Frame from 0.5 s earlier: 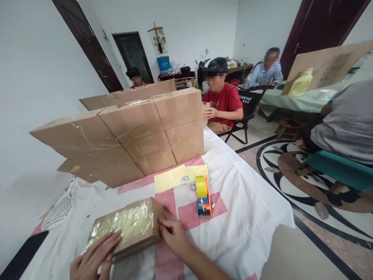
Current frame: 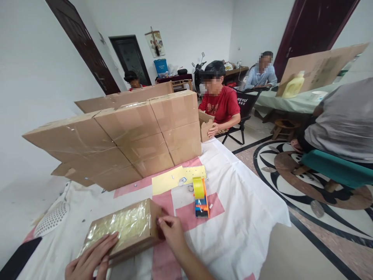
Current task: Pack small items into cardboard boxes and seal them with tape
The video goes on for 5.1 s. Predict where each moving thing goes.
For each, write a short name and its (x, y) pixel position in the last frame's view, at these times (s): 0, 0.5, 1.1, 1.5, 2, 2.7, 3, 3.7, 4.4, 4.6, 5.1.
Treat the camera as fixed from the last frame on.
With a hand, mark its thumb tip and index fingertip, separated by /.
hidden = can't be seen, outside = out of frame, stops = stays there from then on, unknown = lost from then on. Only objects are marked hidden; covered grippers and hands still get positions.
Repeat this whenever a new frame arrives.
cardboard box with yellowish tape: (124, 230) (124, 228) (125, 227) (127, 224) (127, 225) (163, 211) (229, 163) (215, 146) stops
right hand: (158, 219)/(155, 223) (157, 219)/(154, 226) (160, 233)/(154, 226) (162, 229)/(156, 222) (152, 251)/(162, 202) (183, 231)/(192, 187) (239, 176)/(275, 157) (191, 165)/(195, 158) (143, 204)/(148, 204) (145, 204)/(147, 205) (145, 202)/(145, 206)

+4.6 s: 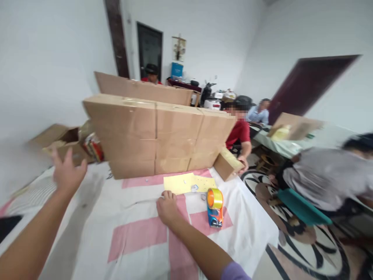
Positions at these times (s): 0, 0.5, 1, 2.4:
cardboard box with torn corrugated flaps: (64, 144) (67, 145) (9, 162) (170, 244)
left hand: (91, 161)/(78, 153) (88, 152)/(83, 149) (33, 183)/(18, 187) outside/(124, 270)
right hand: (159, 203)/(159, 204) (159, 201)/(158, 205) (161, 201)/(159, 205) (209, 227)/(203, 218)

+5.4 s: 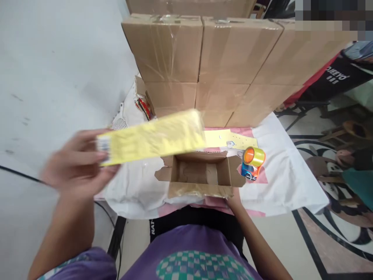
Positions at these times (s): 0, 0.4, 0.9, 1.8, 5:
cardboard box with torn corrugated flaps: (201, 176) (197, 174) (193, 170) (194, 175) (195, 174)
yellow snack carton: hidden (223, 175) (211, 174) (209, 171) (213, 186)
right hand: (221, 184)/(219, 180) (227, 183)/(222, 179) (228, 181)/(223, 179) (211, 194)/(224, 164) (217, 202)/(229, 166)

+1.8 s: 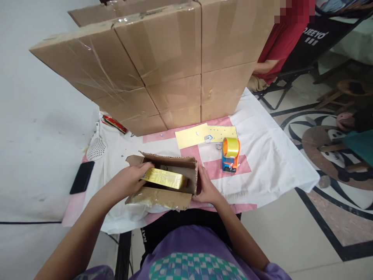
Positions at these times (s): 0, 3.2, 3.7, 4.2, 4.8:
cardboard box with torn corrugated flaps: (166, 182) (164, 182) (170, 188) (169, 196) (172, 187)
yellow snack carton: (165, 179) (170, 194) (170, 194) (170, 194) hidden
left hand: (145, 177)/(153, 171) (133, 182)/(152, 171) unknown
right hand: (190, 197)/(198, 163) (192, 205)/(199, 164) (197, 181)/(192, 174) (201, 179)/(194, 178) (202, 178)/(203, 157)

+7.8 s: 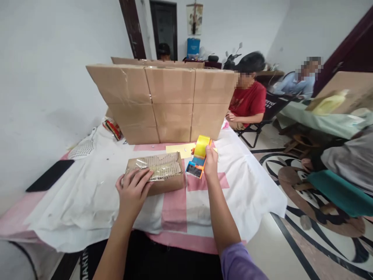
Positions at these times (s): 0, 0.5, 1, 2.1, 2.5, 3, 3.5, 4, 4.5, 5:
orange and blue tape dispenser: (199, 157) (198, 160) (216, 158) (241, 172) (199, 169) stops
strip of clear tape: hidden hidden (205, 179) (161, 194) (170, 181) (169, 176) (169, 169) (146, 172) stops
left hand: (149, 181)/(152, 172) (193, 170)/(195, 175) (199, 191)/(199, 201) (153, 187)/(153, 192) (166, 173)/(169, 177) (162, 177)/(166, 182) (160, 181)/(148, 167) (124, 181)/(121, 175) (149, 183)/(153, 180) (148, 182)/(152, 181)
right hand: (207, 145)/(198, 148) (206, 155)/(198, 166) (233, 148)/(221, 154) (248, 160)/(235, 161) (199, 155)/(199, 158) (178, 160)/(177, 160) (180, 156)/(180, 158) (165, 160)/(166, 164) (155, 160)/(156, 161) (157, 160)/(161, 160)

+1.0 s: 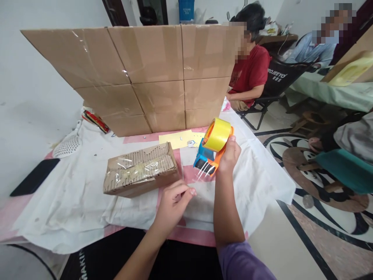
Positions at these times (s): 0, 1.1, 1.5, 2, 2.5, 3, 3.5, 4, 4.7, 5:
cardboard box with torn corrugated flaps: (143, 170) (143, 170) (143, 170) (143, 170) (143, 170) (143, 170) (135, 168) (135, 168) (139, 173) (144, 169)
orange and blue tape dispenser: (213, 148) (246, 166) (195, 161) stops
strip of clear tape: (200, 174) (147, 196) (156, 181) (155, 175) (154, 167) (124, 173) (133, 170) (133, 168) hidden hidden
left hand: (194, 189)/(195, 200) (135, 189)/(138, 194) (150, 172)/(156, 175) (147, 177)/(153, 180) (146, 181)/(131, 164) (99, 185)/(93, 178) (133, 184)/(138, 179) (131, 183)/(137, 180) (133, 178)/(138, 172) (144, 180)/(131, 165)
right hand: (235, 134)/(221, 142) (257, 150)/(238, 151) (194, 144)/(194, 148) (163, 155)/(162, 154) (165, 150)/(165, 153) (146, 156)/(147, 161) (141, 154)/(143, 155) (145, 154)/(149, 154) (153, 204)/(175, 158) (155, 199)/(179, 166)

